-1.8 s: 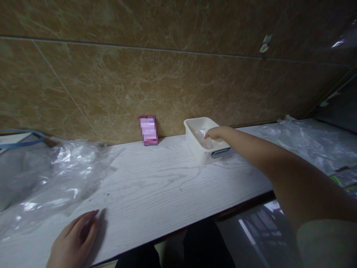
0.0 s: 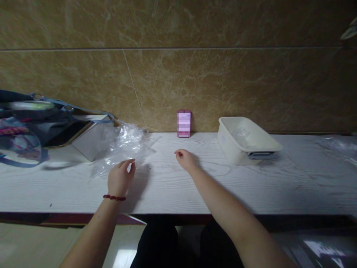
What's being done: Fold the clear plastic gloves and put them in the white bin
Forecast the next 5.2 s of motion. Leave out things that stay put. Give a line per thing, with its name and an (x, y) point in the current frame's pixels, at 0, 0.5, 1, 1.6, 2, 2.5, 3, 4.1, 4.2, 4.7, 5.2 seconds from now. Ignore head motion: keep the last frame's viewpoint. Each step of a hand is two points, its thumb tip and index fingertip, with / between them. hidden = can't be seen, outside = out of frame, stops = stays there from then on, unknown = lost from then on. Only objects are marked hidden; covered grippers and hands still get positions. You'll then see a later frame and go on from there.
clear plastic glove: hidden (125, 151) (123, 142) (165, 151) (181, 158) (181, 157) (182, 162) (181, 164) (181, 164) stops
left hand: (135, 164)/(134, 161) (132, 147)/(131, 148) (132, 122)/(131, 125) (156, 135)/(161, 132) (169, 156)/(169, 152) (167, 153)/(163, 147) (168, 155)/(169, 147) (175, 153)/(176, 150) (179, 158)/(181, 154) (177, 156)/(176, 147) (191, 175)/(189, 160)
right hand: (178, 155)/(174, 154) (177, 154)/(174, 154) (176, 155)/(173, 154) (182, 157)/(185, 152) (193, 157)/(199, 145) (199, 159)/(201, 151) (174, 170)/(176, 157) (175, 173)/(177, 161) (175, 173)/(177, 161) (197, 151)/(196, 147) (192, 150)/(191, 147)

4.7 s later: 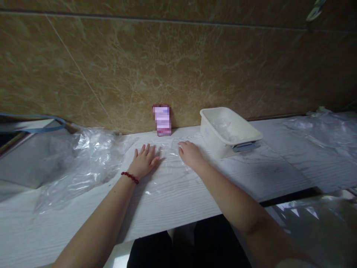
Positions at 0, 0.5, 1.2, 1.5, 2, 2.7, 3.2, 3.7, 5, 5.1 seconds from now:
left hand: (158, 159)/(156, 148) (176, 178)/(172, 161) (178, 181)/(174, 161) unknown
right hand: (180, 150)/(179, 146) (175, 150)/(174, 146) (162, 145)/(161, 142) (160, 140)/(161, 134) (178, 150)/(175, 146) (185, 148)/(183, 141) (190, 150)/(191, 150) (189, 155)/(189, 147) (184, 163)/(181, 160) (185, 163)/(180, 160)

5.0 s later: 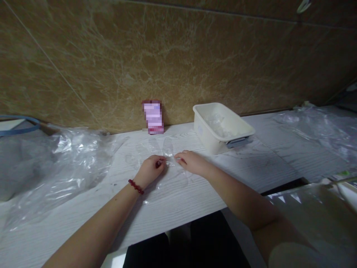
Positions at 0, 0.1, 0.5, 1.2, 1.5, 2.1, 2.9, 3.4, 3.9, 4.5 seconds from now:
left hand: (164, 163)/(166, 160) (163, 163)/(166, 160) (163, 164)/(167, 160) (163, 164)/(168, 161) (165, 165)/(169, 163) (166, 165)/(168, 162) (165, 169)/(170, 163) (172, 179)/(174, 164) (195, 198)/(188, 175) (148, 173)/(148, 163)
right hand: (177, 162)/(174, 158) (178, 162)/(174, 158) (175, 168)/(174, 155) (178, 165)/(176, 157) (176, 167)/(174, 159) (178, 164)/(173, 158) (179, 169)/(174, 158) (180, 169)/(175, 156) (173, 157)/(168, 153) (175, 162)/(169, 155)

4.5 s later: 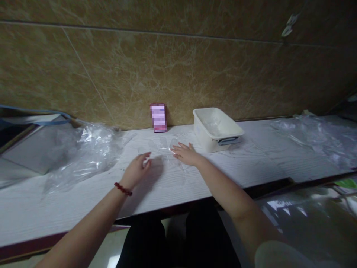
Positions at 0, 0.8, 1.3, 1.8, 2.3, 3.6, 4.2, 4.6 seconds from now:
left hand: (152, 162)/(152, 154) (145, 144)/(142, 146) (155, 147)/(151, 144) (145, 150)/(146, 149) (150, 155)/(147, 151) (149, 156)/(152, 152) (149, 161)/(151, 151) (150, 160)/(152, 153)
right hand: (174, 155)/(170, 150) (159, 150)/(158, 145) (154, 154)/(154, 139) (163, 151)/(159, 153) (161, 150)/(156, 150) (161, 152)/(157, 153) (166, 150)/(162, 152) (168, 148)/(164, 148)

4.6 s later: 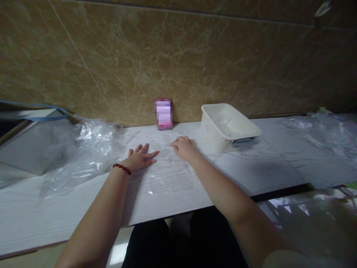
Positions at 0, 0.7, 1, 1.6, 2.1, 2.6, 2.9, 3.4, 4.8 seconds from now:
clear plastic glove: (168, 165) (168, 164) (168, 164) (169, 163) (169, 168) (171, 172) (172, 173) (171, 181) (167, 165)
right hand: (174, 147)/(170, 147) (179, 141)/(177, 140) (184, 139)/(182, 137) (189, 182)/(183, 173) (191, 218)/(184, 196) (196, 201)/(195, 191) (194, 206)/(192, 191) (189, 196)/(184, 179) (181, 164)/(181, 165)

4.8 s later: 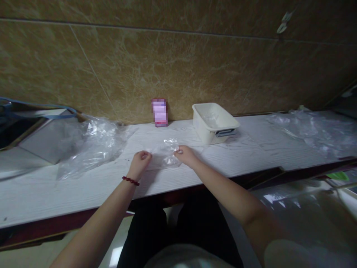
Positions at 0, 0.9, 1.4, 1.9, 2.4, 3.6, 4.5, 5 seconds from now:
left hand: (152, 154)/(152, 156) (153, 151)/(149, 145) (152, 149)/(152, 149) (154, 152)/(146, 143) (156, 156)/(154, 150) (154, 153)/(153, 145) (154, 154)/(154, 148) (151, 159)/(150, 163)
right hand: (174, 152)/(174, 154) (174, 150)/(176, 150) (172, 146)/(174, 146) (173, 145)/(174, 145) (172, 145)/(174, 145) (173, 147)/(176, 142) (167, 152)/(164, 147) (167, 152)/(165, 147)

